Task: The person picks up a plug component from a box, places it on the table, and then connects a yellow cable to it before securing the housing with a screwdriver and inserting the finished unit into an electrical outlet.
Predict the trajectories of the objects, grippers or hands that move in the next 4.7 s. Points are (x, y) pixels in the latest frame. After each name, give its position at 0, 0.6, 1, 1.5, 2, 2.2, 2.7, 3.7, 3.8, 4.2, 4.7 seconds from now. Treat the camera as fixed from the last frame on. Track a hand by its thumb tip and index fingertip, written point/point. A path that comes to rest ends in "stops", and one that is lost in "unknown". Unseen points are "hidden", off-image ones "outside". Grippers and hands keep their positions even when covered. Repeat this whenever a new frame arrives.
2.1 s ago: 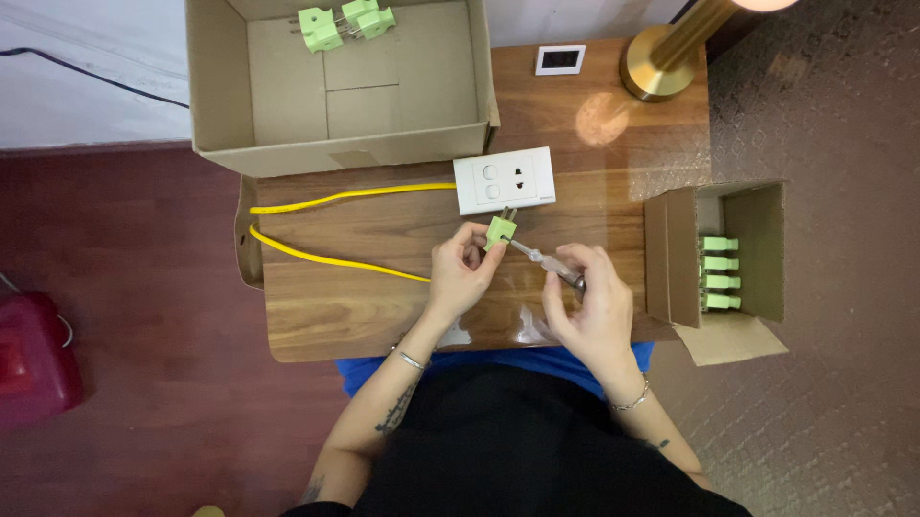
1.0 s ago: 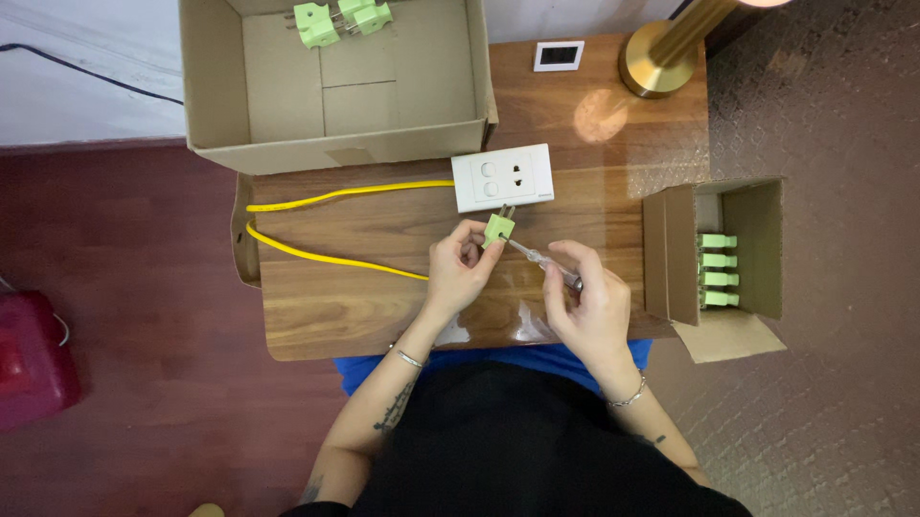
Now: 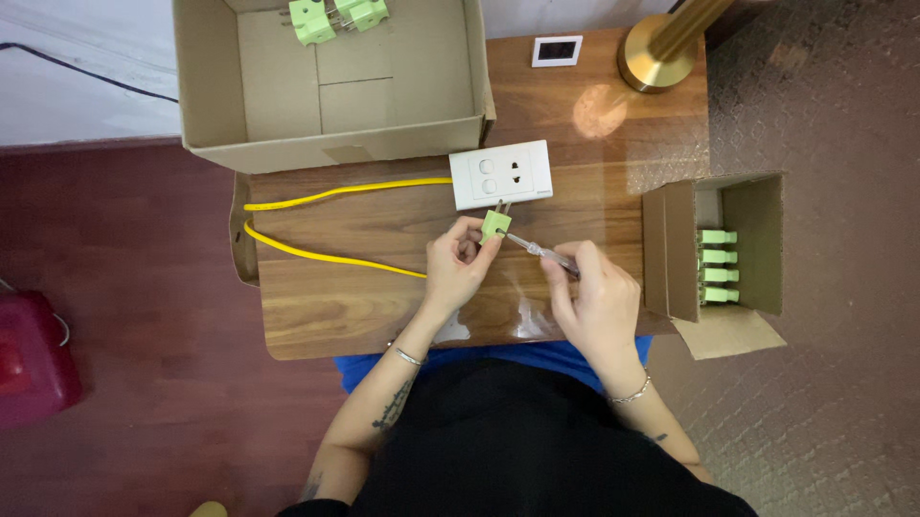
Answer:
clear-handled screwdriver: (542, 253) (541, 253) (541, 254) (534, 254) (538, 251) (540, 251) (541, 252) (580, 236) (590, 221) (582, 193) (579, 196)
right hand: (548, 262)/(558, 260) (537, 261)/(558, 264) (541, 264)/(554, 252) (533, 260)/(547, 266) (541, 258)/(555, 264) (545, 266)/(551, 254) (547, 264)/(554, 260) (591, 236)/(599, 235) (600, 224)/(612, 225) (588, 212)/(600, 210) (584, 219)/(592, 204)

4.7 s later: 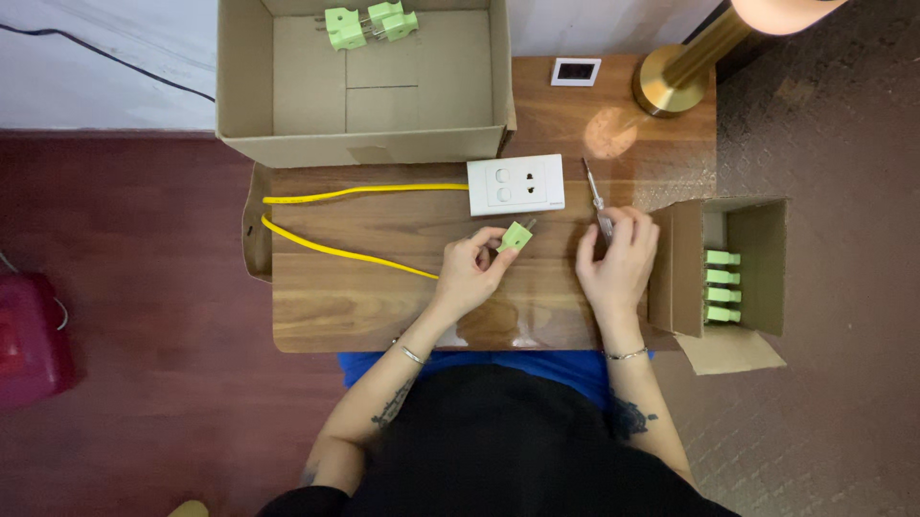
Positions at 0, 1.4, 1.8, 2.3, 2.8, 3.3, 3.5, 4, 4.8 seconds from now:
light green plug: (516, 237) (553, 172) (546, 175) (536, 176) stops
clear-handled screwdriver: (597, 201) hidden (613, 191) stops
yellow cable: (308, 244) (322, 201) stops
left hand: (510, 252)/(507, 240) (508, 212)/(482, 179) (511, 211)/(486, 170) (511, 210)/(499, 168) (509, 208)/(503, 171) (507, 212)/(500, 172) (504, 204)/(494, 169) (505, 188)/(484, 168) (500, 187)/(488, 172)
right hand: (593, 231)/(602, 216) (542, 177)/(548, 161) (532, 185)/(541, 167) (522, 186)/(535, 166) stops

